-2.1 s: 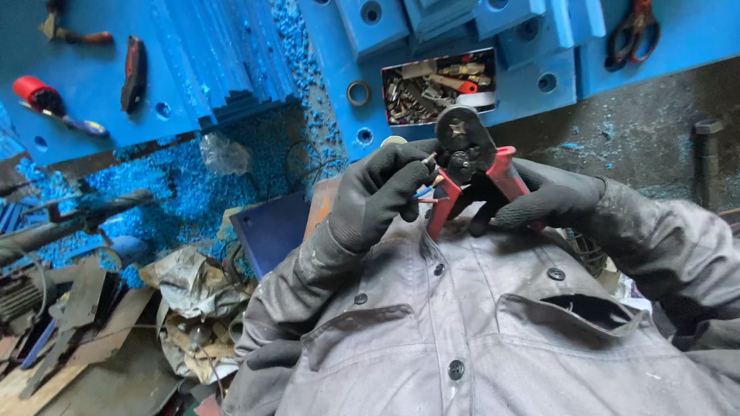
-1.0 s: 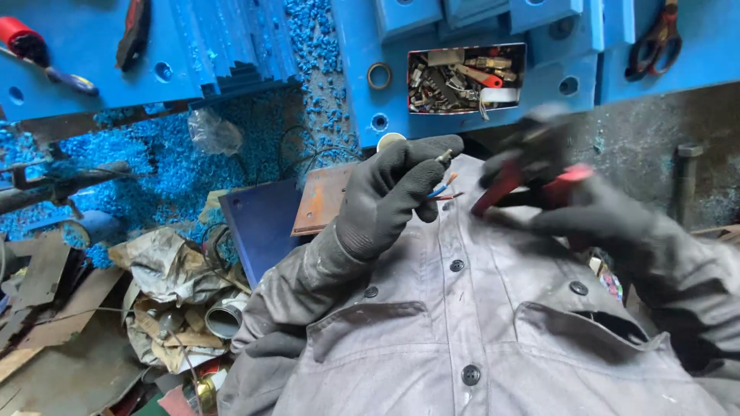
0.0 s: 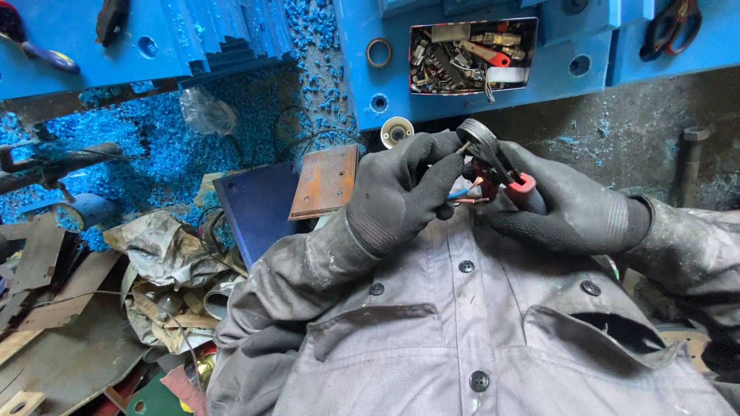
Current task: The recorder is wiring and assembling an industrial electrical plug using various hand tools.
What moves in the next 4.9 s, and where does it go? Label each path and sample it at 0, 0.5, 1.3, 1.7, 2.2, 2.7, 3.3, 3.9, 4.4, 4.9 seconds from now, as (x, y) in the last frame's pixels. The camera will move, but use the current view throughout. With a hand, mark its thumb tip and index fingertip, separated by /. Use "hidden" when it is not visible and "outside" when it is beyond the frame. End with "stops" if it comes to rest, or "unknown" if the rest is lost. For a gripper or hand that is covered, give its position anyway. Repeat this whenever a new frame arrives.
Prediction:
red-handled crimping pliers: (495, 168) (489, 178) (471, 218) (464, 228) (460, 195) (429, 175) (454, 161) (418, 84) (421, 103) (421, 103)
three-wire cable with white plug housing: (457, 193) (459, 198) (425, 146) (424, 152) (421, 142) (417, 119) (421, 147) (407, 95) (413, 84) (407, 74)
left hand: (459, 163)/(461, 158) (464, 168)/(470, 159) (462, 218)/(455, 192) (489, 269)/(489, 174) (484, 214)/(476, 164) (455, 187)/(432, 142) (421, 158)/(426, 146) (403, 95)/(406, 101) (405, 84)/(412, 91) (400, 71)/(408, 82)
right hand: (494, 223)/(475, 145) (495, 225)/(469, 136) (492, 220)/(481, 157) (496, 210)/(477, 172) (481, 197)/(469, 143) (445, 187)/(444, 153) (476, 142)/(461, 86) (435, 84)/(431, 51) (485, 33)/(481, 23) (484, 35)/(478, 27)

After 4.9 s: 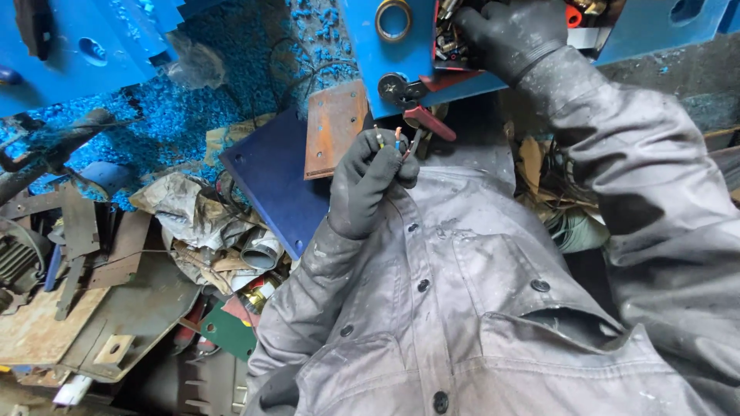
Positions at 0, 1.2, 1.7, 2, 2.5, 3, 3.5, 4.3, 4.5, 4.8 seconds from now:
three-wire cable with white plug housing: (397, 146) (407, 131) (396, 132) (388, 137) (387, 143) (483, 215) (488, 268) (465, 294) (469, 314) (466, 300)
left hand: (388, 149)/(399, 149) (403, 131)/(413, 134) (395, 133)/(406, 131) (383, 137)/(394, 139) (383, 144)/(392, 145) (494, 217)/(495, 208) (508, 274)/(514, 254) (478, 305)/(476, 296) (476, 316)/(478, 307) (473, 309)/(473, 301)
right hand: (481, 33)/(473, 25) (474, 31)/(468, 20) (469, 35)/(464, 26) (472, 36)/(477, 26) (472, 34)/(477, 23) (544, 193)/(543, 177) (524, 268)/(512, 267) (506, 314)/(487, 310) (502, 302)/(495, 294) (522, 315)/(507, 319)

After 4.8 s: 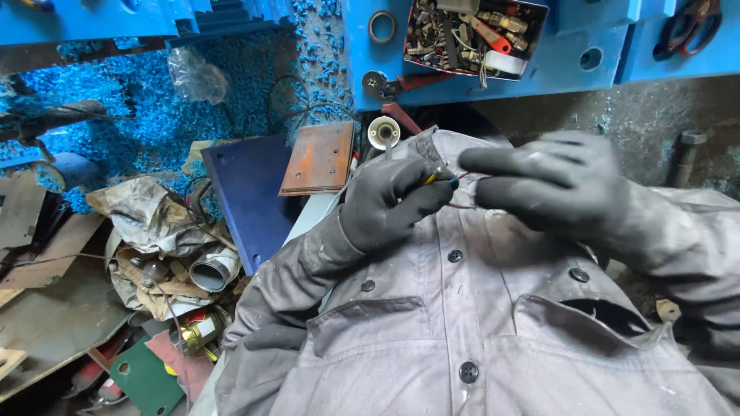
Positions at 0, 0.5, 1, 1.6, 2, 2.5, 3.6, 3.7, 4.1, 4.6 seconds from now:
three-wire cable with white plug housing: (441, 180) (436, 188) (436, 192) (441, 197) (445, 197) (450, 200) (447, 191) (445, 186) (450, 187) (453, 190)
left hand: (447, 190)/(448, 182) (442, 199)/(440, 181) (443, 210)/(442, 191) (447, 209)/(447, 190) (448, 210)/(448, 189) (448, 216)/(455, 187) (453, 202)/(454, 185) (453, 203)/(451, 184) (457, 201)/(459, 184) (463, 207)/(457, 202)
right hand: (499, 186)/(484, 183) (498, 167)/(489, 157) (479, 187)/(483, 167) (480, 187)/(485, 169) (486, 188)/(485, 169) (491, 176)/(486, 169) (476, 186)/(480, 170) (482, 187)/(478, 173) (477, 191)/(477, 168) (482, 202)/(484, 182)

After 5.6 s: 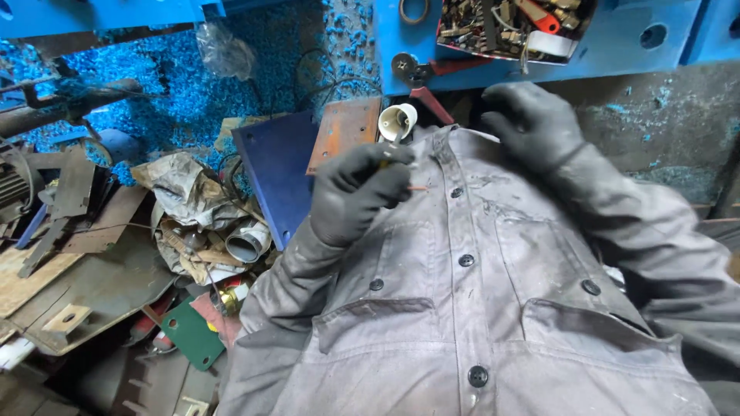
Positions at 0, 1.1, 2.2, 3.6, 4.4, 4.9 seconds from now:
red-handled crimping pliers: (422, 79) (474, 59) (484, 170) (492, 180) (542, 76) (456, 35)
three-wire cable with white plug housing: (393, 168) (369, 140) (430, 176) (445, 179) (405, 127) (409, 110)
small wire ferrule: hidden (382, 122) (446, 162) hidden hidden hidden
left hand: (401, 171)/(406, 158) (366, 142)/(381, 130) (434, 186)/(441, 169) (462, 173)/(459, 173) (406, 111)/(409, 122) (410, 101)/(416, 105)
right hand: (486, 117)/(489, 94) (498, 134)/(496, 116) (515, 226)/(475, 133) (487, 219)/(469, 162) (510, 138)/(509, 71) (466, 71)/(453, 41)

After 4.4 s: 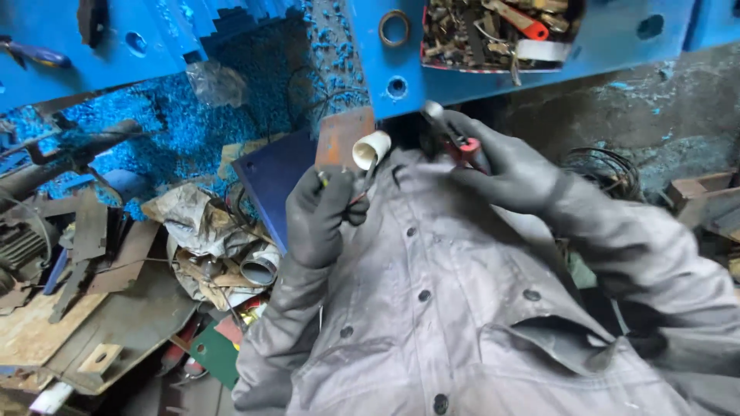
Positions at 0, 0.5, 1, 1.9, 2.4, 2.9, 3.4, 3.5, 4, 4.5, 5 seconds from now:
red-handled crimping pliers: (454, 136) (393, 43) (313, 184) stops
three-wire cable with white plug housing: (345, 188) (346, 171) (343, 170) (359, 177) (391, 210) (382, 206) (412, 198) (401, 181) (360, 145) (389, 203) (394, 225)
small wire ferrule: hidden hidden (344, 160) (362, 166) (400, 205) (386, 192) (419, 190) (410, 180) (362, 129) (387, 196) (403, 223)
small wire ferrule: hidden hidden hidden (440, 123) (435, 191) (434, 191) (454, 197) (465, 190) (487, 184) (448, 199) (443, 205)
left hand: (340, 175)/(349, 181) (345, 162)/(354, 163) (351, 173)/(354, 167) (377, 181)/(373, 167) (408, 220)/(405, 205) (420, 216)/(414, 182) (445, 204)/(442, 187) (424, 191)/(425, 176) (392, 144)/(376, 114) (411, 210)/(396, 204) (417, 236)/(404, 224)
right hand: (452, 180)/(440, 114) (415, 100)/(395, 76) (448, 29)/(458, 23) (448, 123)/(457, 111) (457, 183)/(444, 173) (450, 185)/(449, 178) (466, 199)/(473, 188) (476, 196)/(484, 185) (497, 191)/(506, 174) (465, 195)/(462, 186) (471, 191)/(448, 191)

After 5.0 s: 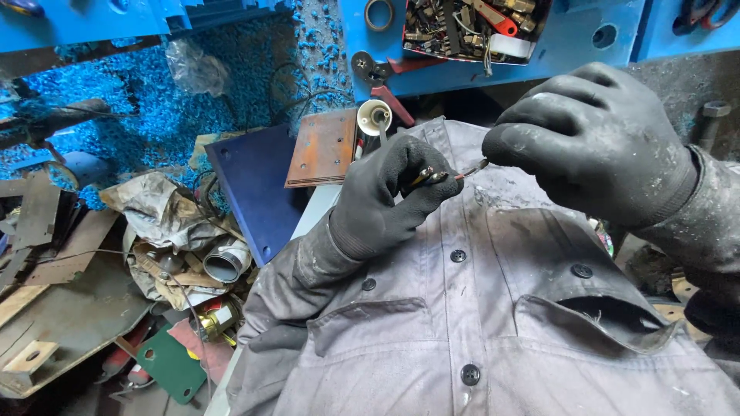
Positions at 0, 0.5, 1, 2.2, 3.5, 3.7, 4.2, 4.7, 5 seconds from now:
red-handled crimping pliers: (379, 75) (379, 75) (379, 75) (379, 75) (379, 75) (379, 75) (379, 75) (379, 75) (424, 49)
three-wire cable with white plug housing: (430, 178) (432, 179) (434, 183) (434, 177) (397, 152) (404, 151) (365, 113) (323, 110) (315, 110)
small wire ferrule: (441, 176) (443, 178) (450, 183) (446, 177) (386, 141) (397, 135) (350, 109) (307, 83) (300, 85)
small wire ferrule: (482, 164) (479, 167) (475, 168) (464, 171) (430, 130) (442, 139) (401, 96) (347, 83) (339, 83)
left hand: (455, 190)/(441, 178) (452, 189)/(442, 177) (448, 188)/(446, 177) (452, 186)/(449, 167) (422, 174)/(401, 155) (428, 176)/(408, 159) (372, 123)/(378, 116) (328, 121)/(338, 113) (320, 122)/(329, 116)
right hand: (514, 151)/(491, 147) (510, 163)/(490, 150) (511, 164)/(491, 149) (471, 177)/(482, 162) (432, 156)/(420, 120) (433, 163)/(424, 154) (438, 98)/(431, 72) (409, 128)/(454, 50) (437, 114)/(454, 47)

